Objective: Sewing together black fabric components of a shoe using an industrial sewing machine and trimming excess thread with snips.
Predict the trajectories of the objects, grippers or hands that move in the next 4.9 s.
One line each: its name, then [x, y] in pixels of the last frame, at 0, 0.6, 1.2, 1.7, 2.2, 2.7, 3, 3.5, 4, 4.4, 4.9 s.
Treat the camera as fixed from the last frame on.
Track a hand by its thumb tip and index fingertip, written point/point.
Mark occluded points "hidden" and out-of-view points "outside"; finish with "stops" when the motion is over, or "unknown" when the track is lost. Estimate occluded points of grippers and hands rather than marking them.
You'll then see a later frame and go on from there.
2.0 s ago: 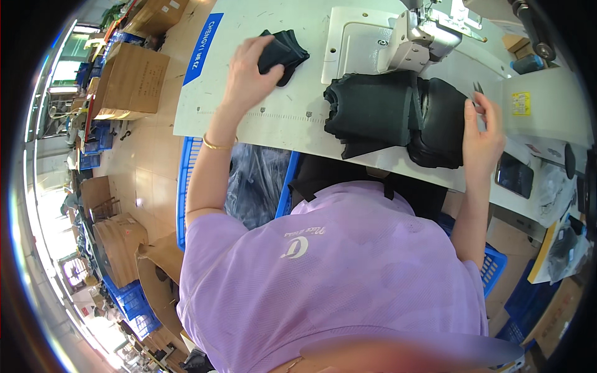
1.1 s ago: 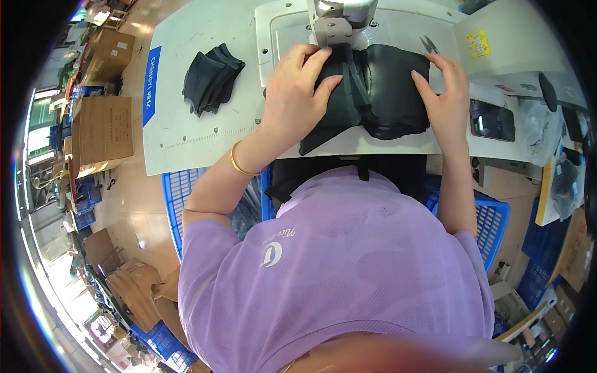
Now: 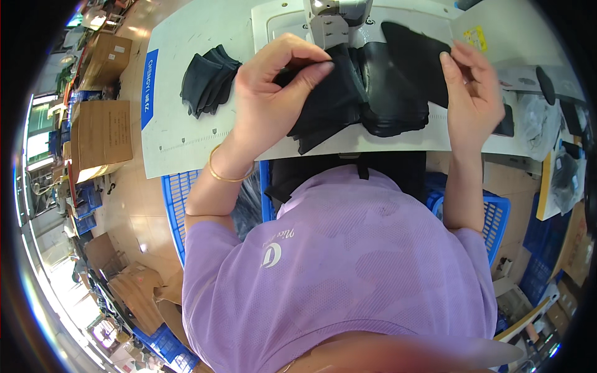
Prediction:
black fabric shoe piece: [319, 88] [342, 92] [343, 92] [338, 87] [320, 67] [305, 52] [306, 39] [305, 40] [306, 38] [298, 35] [301, 33]
black leather-like shoe panel: [418, 62] hidden hidden hidden hidden [316, 100] [314, 87] [312, 87] [311, 86] [304, 83] [305, 78]
left hand: [325, 67]/[321, 63] [344, 66]/[341, 56] [350, 61]/[348, 49] [340, 53]/[340, 42] [307, 26]/[304, 15] [305, 7]/[308, 0] outside outside outside [284, 2]/outside outside
right hand: [441, 59]/[450, 44] [374, 77]/[374, 63] [370, 75]/[368, 67] [365, 70]/[364, 60] [366, 75]/[363, 71] [351, 53]/[344, 56] [352, 39]/[345, 44] [353, 37]/[345, 42] [351, 41]/[343, 44] [349, 55]/[340, 58] [348, 53]/[340, 55]

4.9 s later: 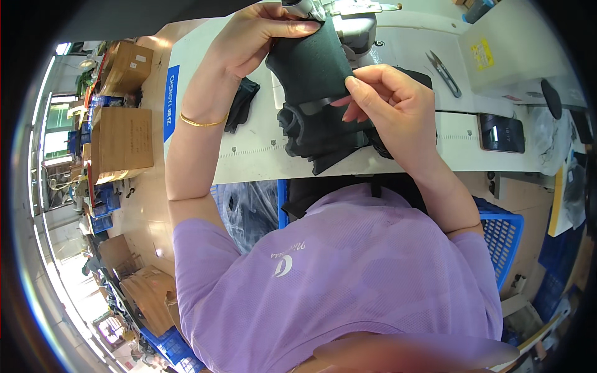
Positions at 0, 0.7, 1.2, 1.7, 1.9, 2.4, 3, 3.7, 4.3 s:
black fabric shoe piece: [310, 61] [300, 48] [320, 37] [329, 33] [324, 36] [312, 38] [308, 35] [305, 30] [308, 16]
black leather-like shoe panel: [315, 105] [299, 84] hidden hidden hidden hidden hidden hidden hidden
left hand: [303, 23]/[306, 13] [281, 6]/outside [314, 51]/[303, 22] [321, 59]/[324, 45] [321, 63]/[329, 53] [322, 76]/[331, 54] [320, 71]/[327, 50] [310, 56]/[319, 35] [303, 32]/[315, 21]
right hand: [352, 83]/[345, 85] [338, 55]/[328, 57] [339, 60]/[334, 55] [347, 59]/[340, 56] [345, 58]/[337, 60] [352, 57]/[340, 62] [346, 56]/[341, 68] [340, 45]/[332, 57] [343, 57]/[333, 66]

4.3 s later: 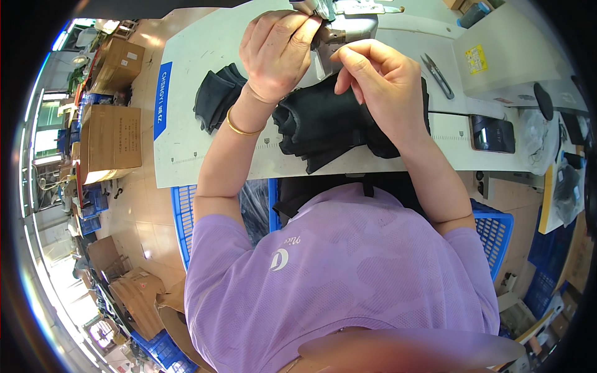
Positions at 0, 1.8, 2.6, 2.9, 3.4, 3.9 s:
black fabric shoe piece: [322, 11] [224, 96] [212, 102] stops
black fabric shoe piece: [322, 114] [322, 114] [336, 106] [340, 110] [349, 123] [347, 118]
black leather-like shoe panel: hidden [398, 106] [398, 106] [401, 106] [387, 115] hidden
left hand: [307, 29]/[321, 19] [229, 101]/[220, 79] [344, 92]/[335, 70] [336, 88]/[338, 77] [352, 93]/[347, 88] [351, 89]/[337, 84]
right hand: [346, 55]/[334, 63] [407, 97]/[429, 76] [421, 91]/[432, 76] [434, 87]/[437, 80] [383, 98]/[379, 83] [372, 97]/[368, 84]

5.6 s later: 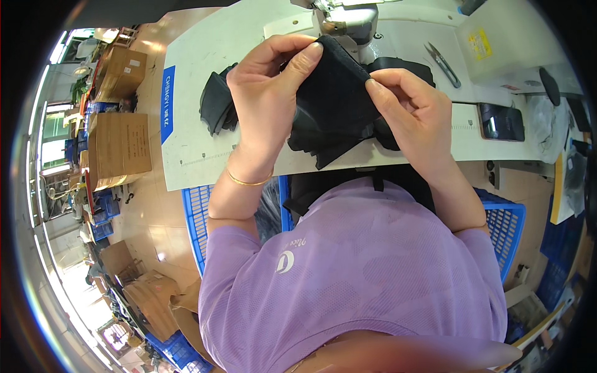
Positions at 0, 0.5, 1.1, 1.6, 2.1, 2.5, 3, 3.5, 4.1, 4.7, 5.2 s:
black fabric shoe piece: [333, 90] [324, 76] [322, 64] [319, 62] [315, 61] [314, 57] [312, 56] [303, 50] [302, 37] [321, 33] [322, 25]
black leather-like shoe panel: hidden [338, 124] [329, 108] [322, 106] [315, 107] [321, 101] [317, 100] [306, 93] [305, 69] hidden hidden
left hand: [316, 49]/[311, 40] [310, 38]/[311, 29] [309, 20]/[310, 12] [312, 17]/[314, 9] [297, 16]/[301, 8] [310, 20]/outside [311, 22]/outside [302, 15]/outside [295, 1]/outside [326, 56]/[312, 24] [324, 58]/[333, 45]
right hand: [371, 85]/[366, 84] [362, 78]/[356, 81] [359, 57]/[351, 63] [357, 58]/[349, 63] [353, 60]/[343, 62] [357, 67]/[348, 71] [355, 71]/[347, 72] [351, 60]/[342, 68] [339, 39]/[330, 44] [347, 52]/[340, 46] [352, 49]/[340, 55]

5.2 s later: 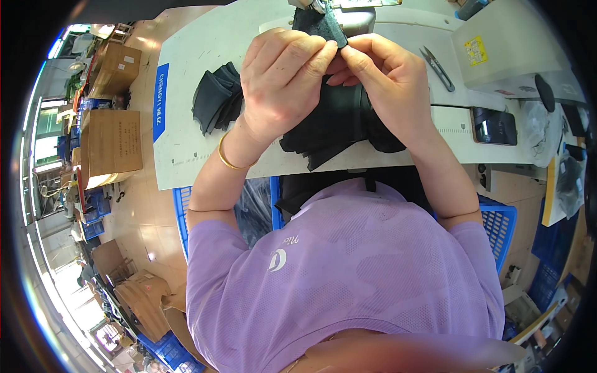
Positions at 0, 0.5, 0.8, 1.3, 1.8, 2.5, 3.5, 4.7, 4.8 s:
metal thread snips: [437, 69] [437, 69] [437, 69] [437, 69] [437, 69] [437, 69] [437, 69] [375, 96] [375, 95]
black fabric shoe piece: [319, 26] [317, 25] [319, 22] [320, 24] [319, 17] [319, 8] [313, 7] [289, 56] [297, 58]
left hand: [320, 58]/[329, 46] [319, 68]/[332, 46] [320, 63]/[336, 48] [316, 62]/[327, 44] [313, 52]/[321, 32] [304, 30]/[314, 16] [305, 22]/[314, 12] [270, 90]/[278, 78] [277, 93]/[285, 81]
right hand: [348, 51]/[336, 56] [349, 50]/[334, 56] [346, 49]/[339, 62] [342, 48]/[337, 62] [339, 37]/[331, 52] [336, 51]/[326, 61] [345, 68]/[337, 79] [371, 99]/[386, 92] [366, 100]/[385, 94]

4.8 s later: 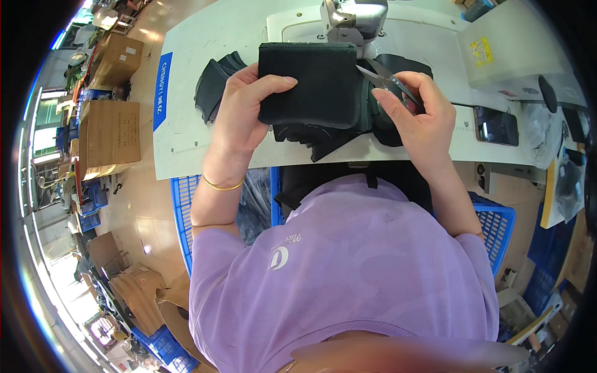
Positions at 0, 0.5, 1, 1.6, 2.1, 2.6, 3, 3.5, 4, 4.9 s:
metal thread snips: [389, 82] [383, 76] [451, 62] [440, 60] stops
black fabric shoe piece: [309, 46] [322, 56] [194, 53] [218, 85] stops
black leather-like shoe panel: [309, 87] [325, 96] [196, 56] hidden hidden hidden hidden hidden hidden hidden
black fabric shoe piece: [328, 100] [328, 100] [328, 100] [328, 100] [344, 98] [364, 110] [359, 101] [358, 95] [357, 92] [330, 68]
black leather-like shoe panel: [396, 102] [396, 102] [396, 102] [396, 102] [403, 96] [399, 79] hidden hidden hidden hidden
left hand: [286, 80]/[295, 69] [306, 88]/[313, 78] [197, 75]/[195, 54] [317, 80]/[299, 56] [353, 85]/[349, 67] [359, 87]/[355, 74] [349, 87]/[345, 76] [360, 63]/[356, 51] [352, 56]/[352, 44] [318, 31]/[318, 21]
right hand: [375, 91]/[394, 87] [370, 84]/[388, 82] [444, 59]/[452, 65] [422, 82]/[433, 74] [422, 81]/[434, 70] [410, 75]/[411, 63] [384, 84]/[379, 73] [378, 73]/[379, 61] [376, 70]/[374, 58] [372, 71]/[367, 70]

